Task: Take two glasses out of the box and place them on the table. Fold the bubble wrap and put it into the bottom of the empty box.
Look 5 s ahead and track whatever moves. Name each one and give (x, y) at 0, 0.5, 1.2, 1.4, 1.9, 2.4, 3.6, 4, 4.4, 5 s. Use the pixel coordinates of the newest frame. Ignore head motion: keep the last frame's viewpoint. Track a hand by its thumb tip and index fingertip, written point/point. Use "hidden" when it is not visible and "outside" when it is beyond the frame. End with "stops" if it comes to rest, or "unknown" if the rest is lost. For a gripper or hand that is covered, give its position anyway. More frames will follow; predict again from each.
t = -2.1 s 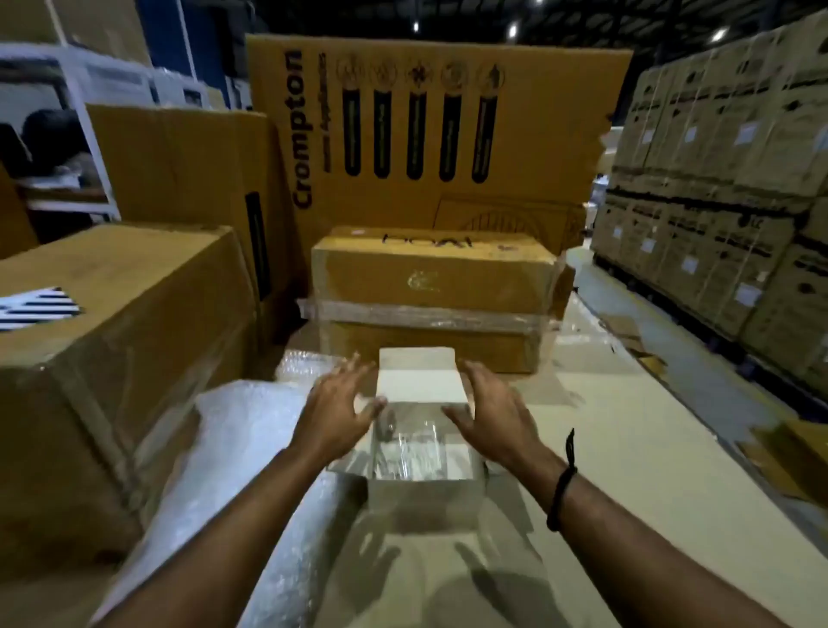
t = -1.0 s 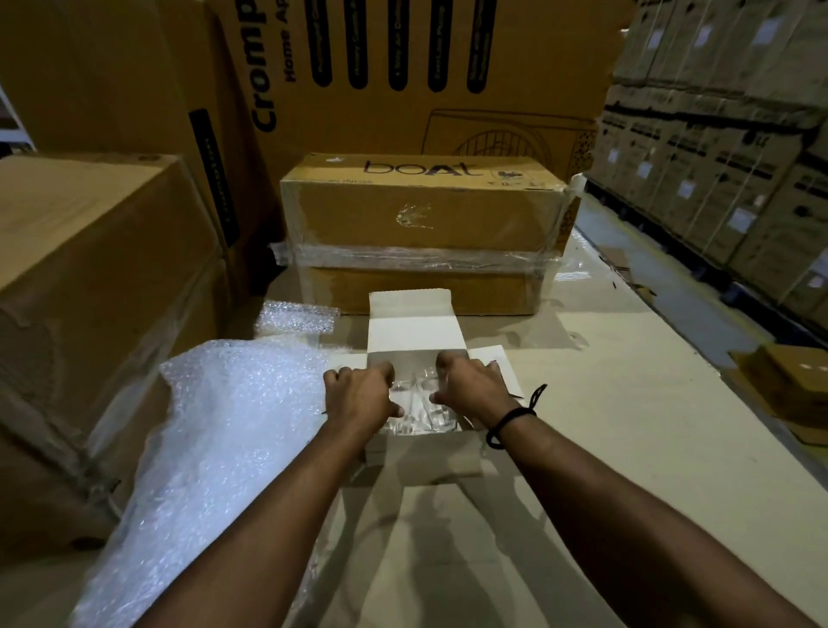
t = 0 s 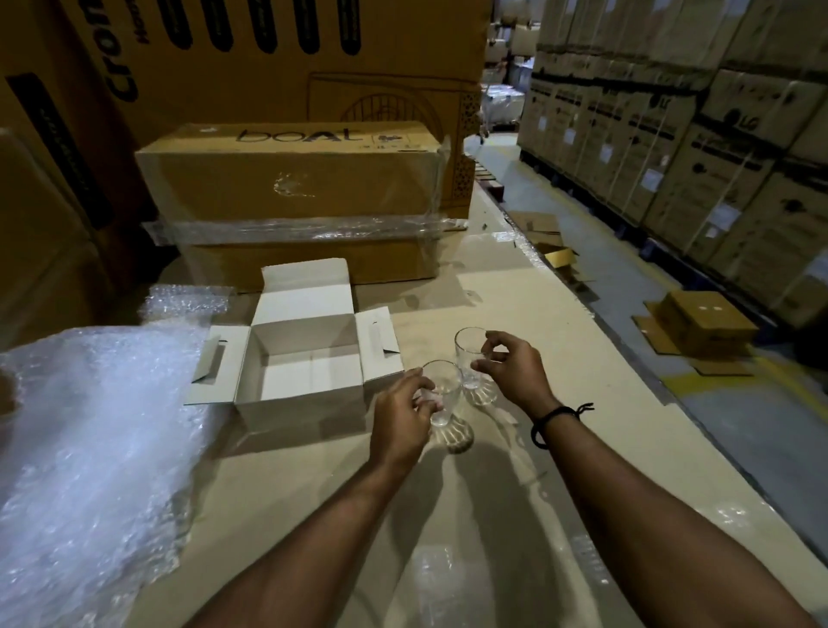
bubble wrap sheet: (91, 453) (91, 453) (91, 453) (87, 453) (62, 438) (141, 434) (356, 523) (342, 525) (359, 522) (324, 544)
left hand: (432, 402)/(434, 385) (359, 406)/(355, 376) (202, 407)/(187, 383) (159, 441)/(157, 441) (71, 421)/(89, 409) (188, 528)/(208, 523) (335, 558)/(348, 490) (282, 524)/(285, 500) (369, 562)/(369, 498) (309, 509)/(309, 466)
right hand: (474, 371)/(487, 361) (459, 335)/(461, 310) (307, 410)/(317, 373) (263, 475)/(282, 432) (212, 408)/(234, 436) (214, 353)/(209, 339) (468, 504)/(487, 442) (387, 533)/(392, 476) (492, 495)/(523, 503) (394, 491)/(381, 453)

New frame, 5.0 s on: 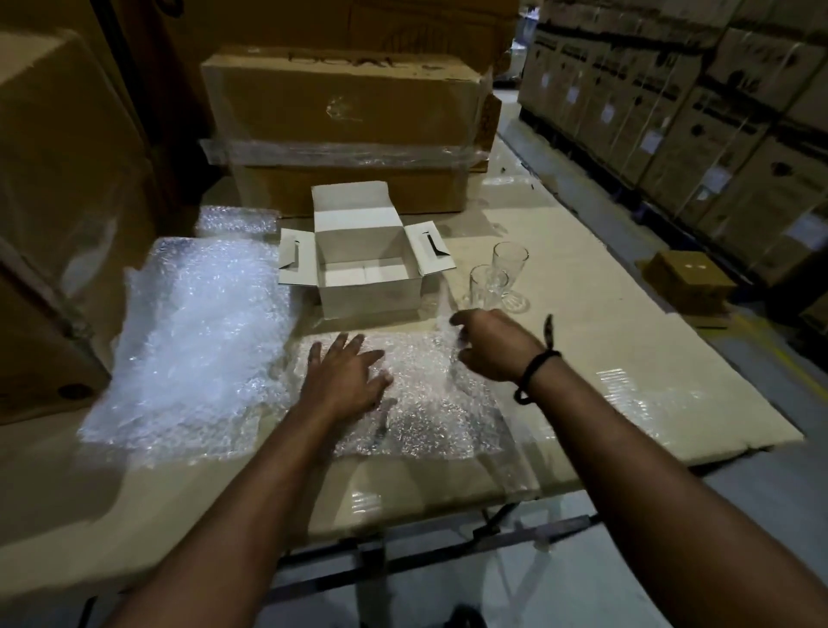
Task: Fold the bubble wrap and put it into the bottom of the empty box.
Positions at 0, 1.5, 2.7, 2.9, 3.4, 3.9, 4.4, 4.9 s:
bubble wrap sheet: (408, 392) (388, 372) (425, 373) (419, 373) (404, 345) (388, 318) (364, 239) (361, 255)
left hand: (390, 371)/(382, 345) (342, 380)/(321, 359) (413, 411)/(403, 388) (398, 390)/(361, 383) (377, 341)/(368, 356) (347, 307)/(337, 276) (325, 230)/(303, 194) (326, 236)/(320, 217)
right hand: (466, 350)/(451, 325) (414, 339)/(411, 332) (419, 370)/(415, 345) (418, 368)/(414, 346) (387, 402)/(396, 360) (435, 305)/(424, 291) (419, 234)/(414, 195) (397, 244)/(397, 221)

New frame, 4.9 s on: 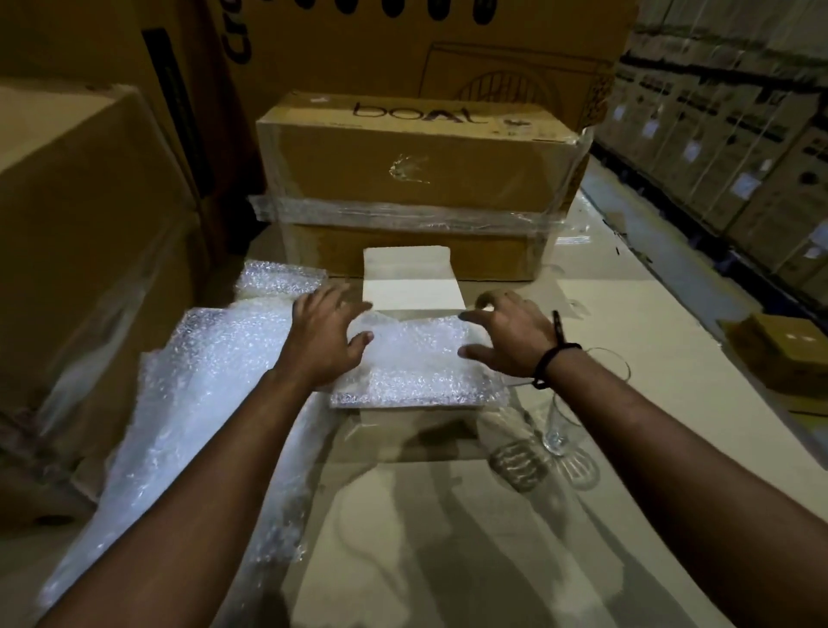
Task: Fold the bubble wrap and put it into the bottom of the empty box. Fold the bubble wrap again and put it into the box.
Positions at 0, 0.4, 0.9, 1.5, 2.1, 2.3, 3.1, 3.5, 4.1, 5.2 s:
bubble wrap sheet: (201, 414) (201, 414) (201, 414) (201, 414) (201, 414) (201, 414) (201, 414) (236, 425) (242, 421) (258, 414)
left hand: (373, 332)/(369, 304) (397, 388)/(385, 356) (393, 390)/(383, 362) (383, 388)/(368, 359) (384, 381)/(372, 363) (383, 381)/(372, 367) (318, 426)/(318, 400) (227, 451)/(228, 458) (201, 455)/(218, 448) (230, 494)/(241, 486)
right hand: (460, 348)/(461, 314) (452, 384)/(447, 353) (433, 395)/(419, 337) (460, 363)/(463, 360) (450, 385)/(450, 352) (457, 376)/(459, 364) (440, 397)/(450, 363) (357, 499)/(378, 447) (356, 499)/(377, 448) (365, 459)/(375, 461)

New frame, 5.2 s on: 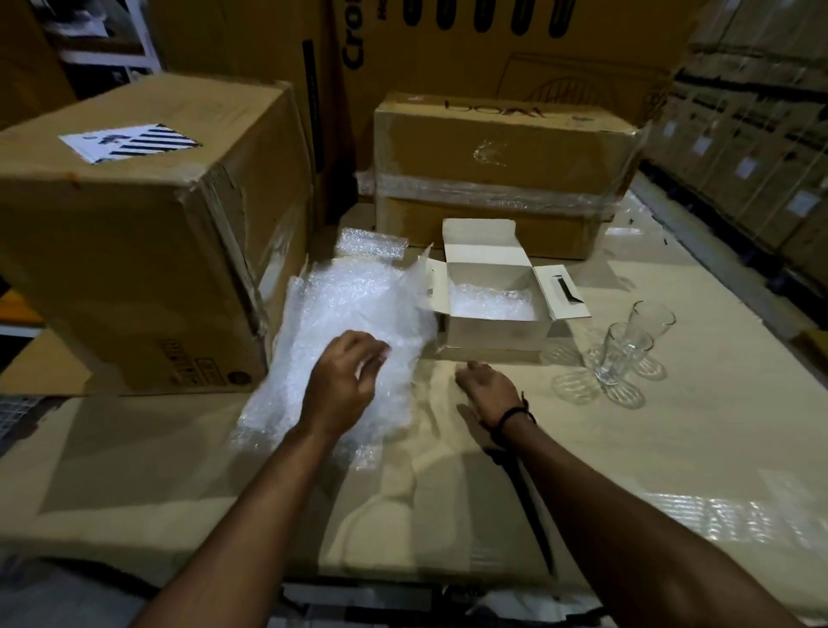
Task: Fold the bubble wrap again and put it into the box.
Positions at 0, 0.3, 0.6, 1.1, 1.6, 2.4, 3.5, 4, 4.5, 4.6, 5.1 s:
bubble wrap sheet: (362, 337) (422, 391) (448, 413) (515, 415) (512, 424) (519, 428) (594, 431) (587, 433) (515, 386) (496, 370) (486, 354)
left hand: (380, 350)/(384, 350) (421, 411)/(437, 411) (429, 443)/(443, 440) (457, 424)/(479, 433) (481, 422)/(473, 390) (456, 401)/(445, 386) (579, 430)/(574, 407) (575, 413)/(567, 413) (503, 358)/(490, 335) (481, 339)/(465, 306) (454, 309)/(453, 317)
right hand: (458, 359)/(459, 372) (444, 329)/(461, 326) (461, 417)/(483, 376) (595, 417)/(608, 410) (550, 439)/(553, 397) (543, 449)/(532, 421) (676, 447)/(683, 460) (663, 427)/(674, 430) (599, 384)/(601, 363) (578, 356)/(584, 314) (544, 332)/(531, 328)

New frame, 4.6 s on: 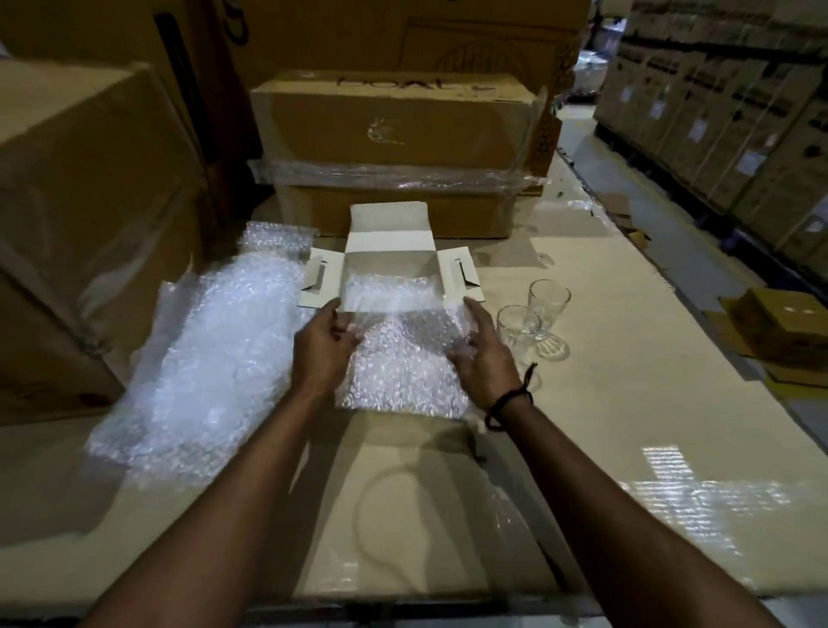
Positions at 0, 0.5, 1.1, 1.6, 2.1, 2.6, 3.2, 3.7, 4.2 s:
bubble wrap sheet: (404, 363) (384, 337) (381, 406) (382, 357) (393, 336) (391, 342) (387, 340) (395, 344) (383, 345)
small white cardboard box: (392, 295) (390, 294) (393, 344) stops
left hand: (359, 336)/(342, 302) (338, 305)/(341, 314) (326, 388)/(339, 371) (338, 331)/(331, 325) (363, 313)/(354, 292) (381, 343)/(371, 318) (377, 362)/(377, 323) (370, 373)/(370, 336) (364, 371)/(354, 346)
right hand: (457, 347)/(461, 302) (438, 321)/(425, 318) (428, 390)/(430, 382) (437, 349)/(439, 347) (430, 316)/(442, 295) (406, 358)/(417, 320) (398, 369)/(398, 316) (438, 356)/(433, 338) (386, 376)/(384, 328)

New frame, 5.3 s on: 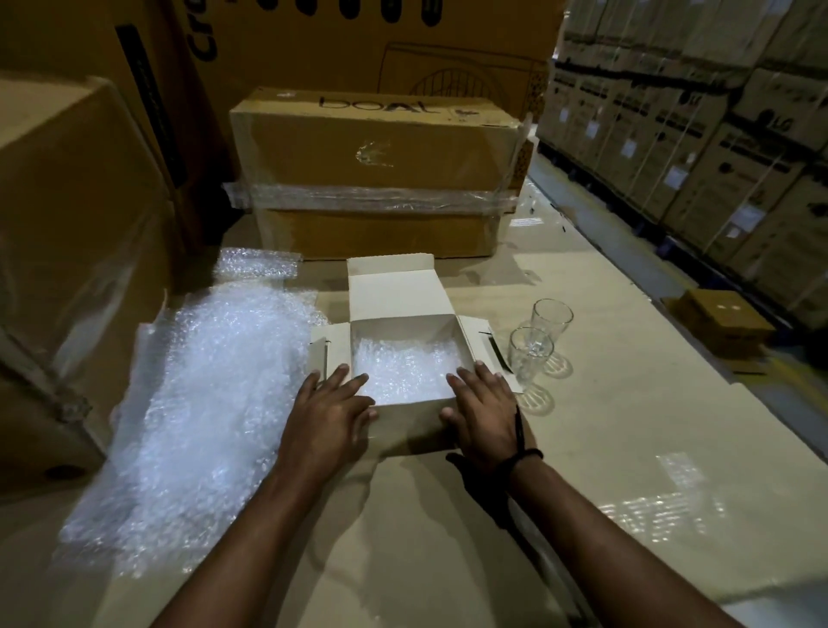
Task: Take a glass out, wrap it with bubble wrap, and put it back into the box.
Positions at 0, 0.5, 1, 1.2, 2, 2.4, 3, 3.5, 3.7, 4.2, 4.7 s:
clear drinking glass: (527, 357) (527, 357) (539, 356) (551, 355) (370, 440) stops
clear drinking glass: (549, 325) (549, 325) (552, 325) (582, 326) (431, 430) stops
bubble wrap sheet: (207, 414) (207, 414) (207, 414) (207, 414) (207, 414) (207, 414) (207, 414) (223, 411) (221, 408) (224, 406) (207, 401)
left hand: (370, 407)/(369, 413) (529, 388)/(501, 353) (566, 360)/(534, 314) (576, 371)/(537, 317) (387, 455)/(337, 403) (277, 439)/(249, 415) (272, 422)/(253, 406) (200, 431)/(188, 406) (224, 449)/(217, 426) (253, 391)/(259, 392) (191, 438)/(208, 421)
right hand: (445, 406)/(454, 389) (565, 335)/(581, 314) (541, 331)/(559, 306) (568, 336)/(586, 306) (418, 454)/(440, 397) (432, 464)/(456, 428) (287, 514)/(300, 463) (287, 515)/(300, 465) (286, 515)/(302, 464) (288, 514)/(303, 463) (284, 494)/(280, 482)

